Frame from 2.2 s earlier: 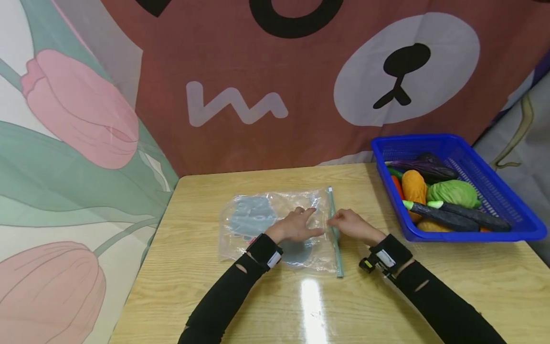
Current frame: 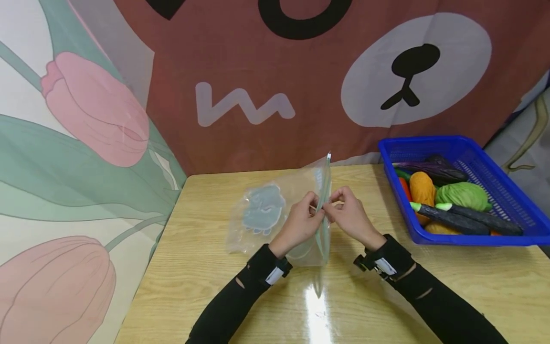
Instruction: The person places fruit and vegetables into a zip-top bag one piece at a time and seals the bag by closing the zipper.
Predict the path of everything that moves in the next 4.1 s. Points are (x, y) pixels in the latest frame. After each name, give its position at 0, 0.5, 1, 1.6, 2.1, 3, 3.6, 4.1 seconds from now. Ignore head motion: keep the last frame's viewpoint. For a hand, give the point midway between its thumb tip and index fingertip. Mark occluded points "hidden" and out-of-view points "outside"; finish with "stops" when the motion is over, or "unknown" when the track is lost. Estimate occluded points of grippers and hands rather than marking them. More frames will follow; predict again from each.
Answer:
clear zip-top bag: (284, 212) (284, 210) (283, 210) (284, 207) (287, 206) (294, 203) (301, 198) (305, 199)
left hand: (326, 210) (311, 198) (312, 201) (292, 193) (286, 196) (280, 193) (280, 189) (299, 181)
right hand: (331, 202) (326, 202) (321, 204) (327, 202) (325, 195) (332, 193) (339, 184) (335, 190)

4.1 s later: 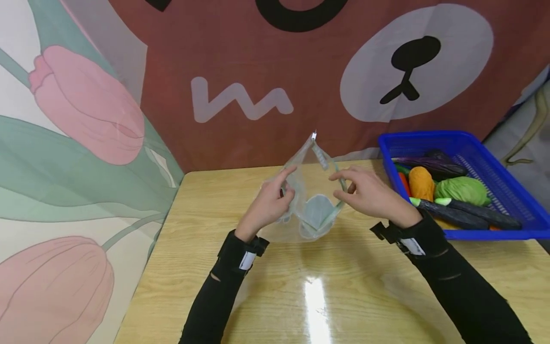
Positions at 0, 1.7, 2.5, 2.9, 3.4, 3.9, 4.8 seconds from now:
dark zucchini with green stem: (480, 213) (471, 208) (469, 211) (448, 207) (436, 197) (437, 172) (402, 158)
right hand: (335, 187) (441, 210) (438, 213) (437, 209) (438, 203) (440, 178) (406, 159)

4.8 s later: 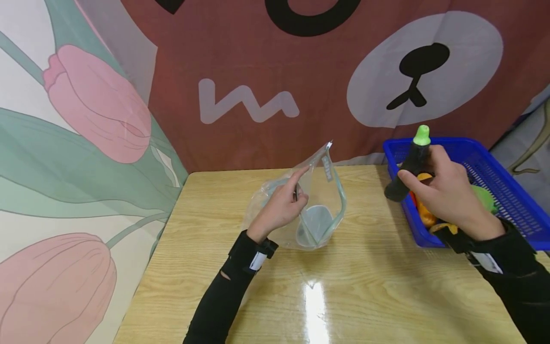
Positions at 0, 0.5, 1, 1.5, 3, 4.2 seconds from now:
dark zucchini with green stem: (409, 167) (372, 165) (335, 172) (317, 192) (302, 200) (290, 210)
right hand: (412, 166) (374, 164) (335, 169) (315, 188) (308, 199) (406, 168)

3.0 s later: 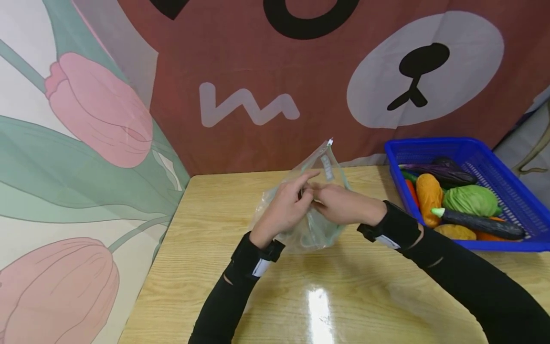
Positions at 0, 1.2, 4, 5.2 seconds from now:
clear zip-top bag: (301, 204) (295, 209) (289, 211) (290, 211)
dark zucchini with green stem: (302, 203) (291, 212) stops
dark zucchini with green stem: (480, 224) (480, 224) (468, 221) (442, 189)
right hand: (308, 201) (407, 169) (472, 227) (456, 182)

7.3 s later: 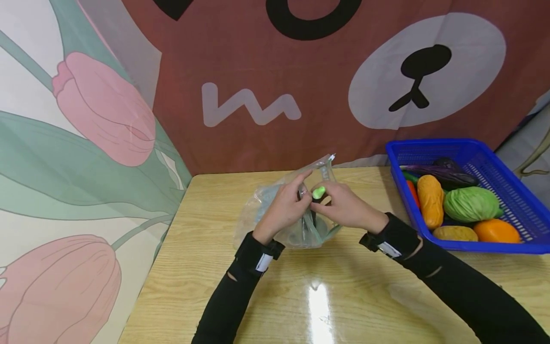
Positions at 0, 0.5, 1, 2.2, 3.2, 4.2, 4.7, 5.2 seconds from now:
dark zucchini with green stem: (313, 210) (302, 216) hidden (277, 226) stops

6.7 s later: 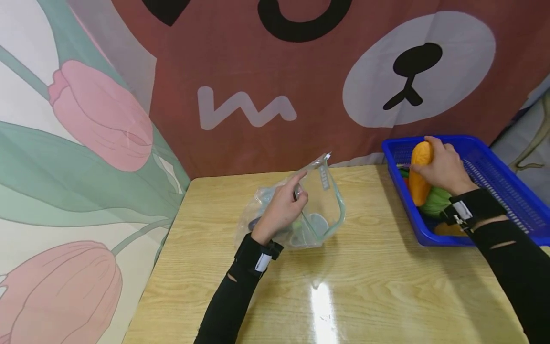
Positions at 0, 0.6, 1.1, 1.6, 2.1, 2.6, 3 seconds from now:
long orange papaya: (420, 173) (418, 163) (395, 156) (369, 158) (336, 176) (317, 198) (304, 217)
right hand: (421, 150) (419, 138) (402, 132) (378, 138) (343, 159) (319, 191) (311, 211)

